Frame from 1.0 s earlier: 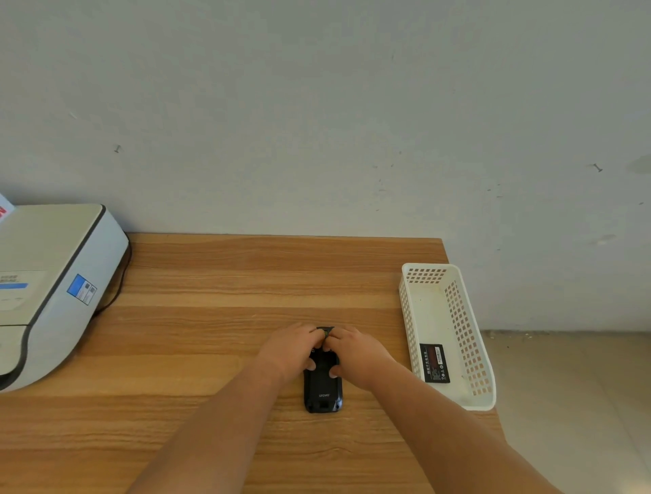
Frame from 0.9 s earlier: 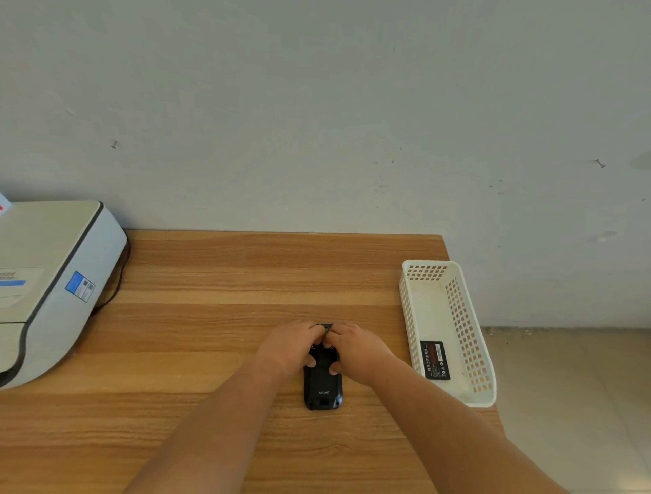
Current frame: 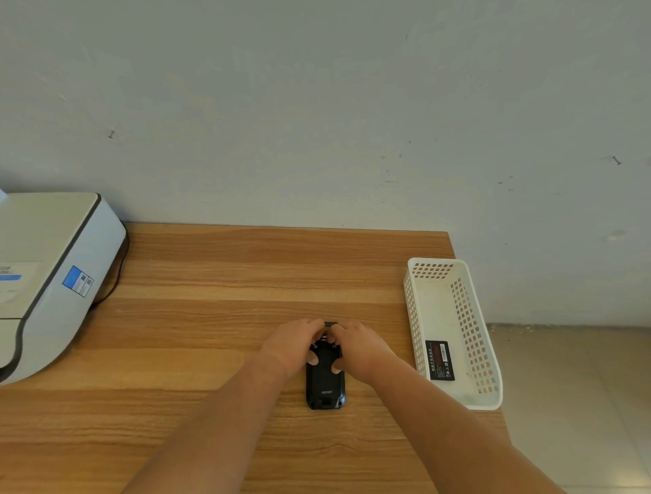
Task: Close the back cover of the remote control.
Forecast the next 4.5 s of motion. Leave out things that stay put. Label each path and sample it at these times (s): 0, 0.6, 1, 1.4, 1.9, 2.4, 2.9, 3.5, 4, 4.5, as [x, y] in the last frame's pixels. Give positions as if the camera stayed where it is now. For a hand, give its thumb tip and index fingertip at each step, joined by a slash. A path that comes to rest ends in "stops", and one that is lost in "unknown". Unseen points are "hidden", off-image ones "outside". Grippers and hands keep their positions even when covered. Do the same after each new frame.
right hand: [333, 362]/[328, 335] [334, 365]/[327, 338] [334, 366]/[328, 338] [334, 366]/[327, 338] [334, 365]/[334, 338] [335, 365]/[342, 353] [334, 366]/[334, 340] stops

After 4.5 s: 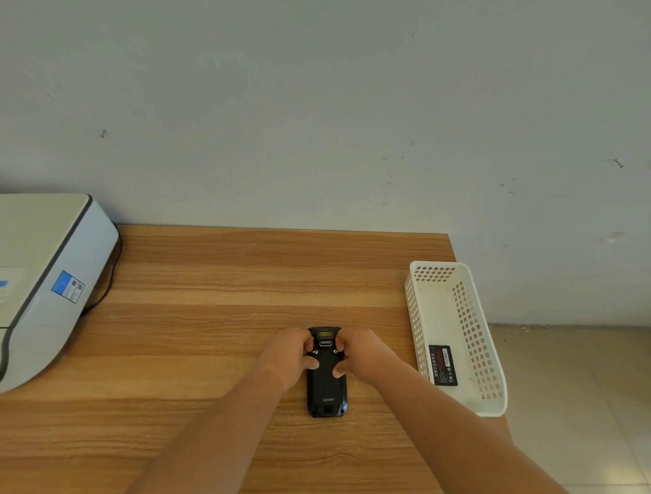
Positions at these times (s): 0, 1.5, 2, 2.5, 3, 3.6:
left hand: [316, 361]/[310, 351] [319, 368]/[305, 359] [319, 394]/[306, 381] [322, 404]/[309, 387] [313, 378]/[305, 375] [317, 356]/[308, 358]
right hand: [336, 372]/[339, 348] [333, 368]/[347, 360] [336, 395]/[346, 379] [337, 406]/[347, 387] [340, 385]/[348, 379] [333, 361]/[346, 360]

